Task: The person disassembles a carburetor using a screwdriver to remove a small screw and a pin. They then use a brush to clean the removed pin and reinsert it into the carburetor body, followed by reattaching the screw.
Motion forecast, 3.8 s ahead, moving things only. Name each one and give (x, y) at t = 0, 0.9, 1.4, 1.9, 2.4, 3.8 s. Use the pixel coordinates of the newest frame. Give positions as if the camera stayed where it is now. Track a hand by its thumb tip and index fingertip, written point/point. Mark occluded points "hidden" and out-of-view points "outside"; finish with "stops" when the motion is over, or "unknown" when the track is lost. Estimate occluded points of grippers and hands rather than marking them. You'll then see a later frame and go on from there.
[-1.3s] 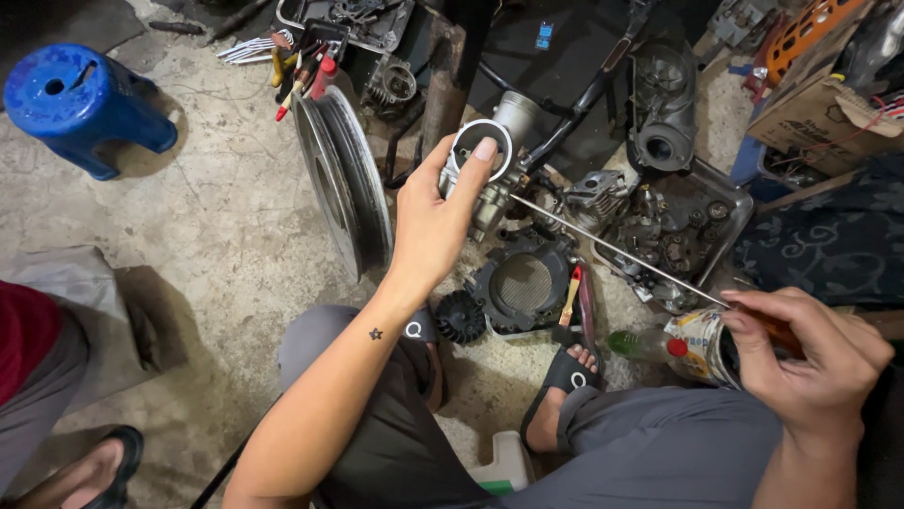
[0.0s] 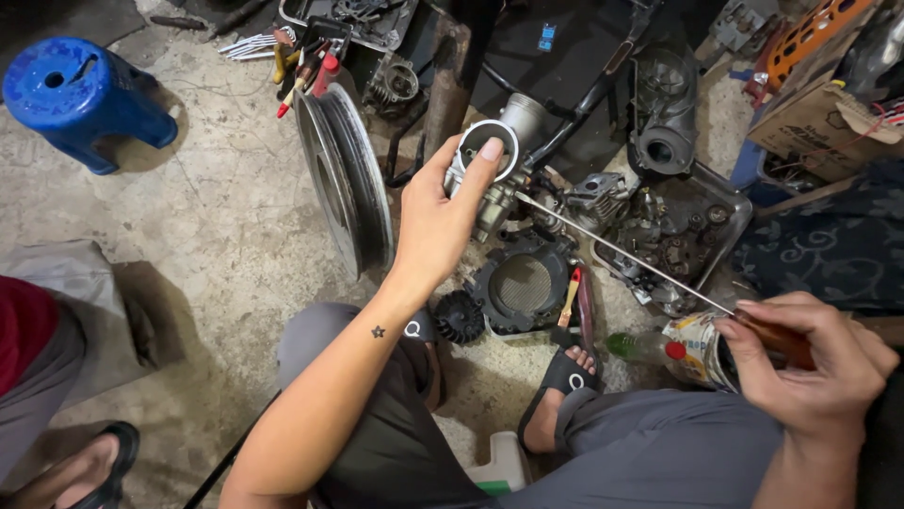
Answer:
long screwdriver with amber handle: (681, 286) (675, 283) (674, 282) (676, 282) (672, 283) (636, 286)
left hand: (491, 146)/(501, 158) (489, 147)/(499, 149) (489, 148)/(497, 153) (492, 149)/(500, 156) (491, 148)/(498, 151) (489, 152)/(479, 141)
right hand: (720, 316)/(752, 309) (725, 308)/(738, 303) (717, 324)/(751, 299) (736, 305)/(738, 307) (712, 320)/(736, 304) (690, 322)/(676, 306)

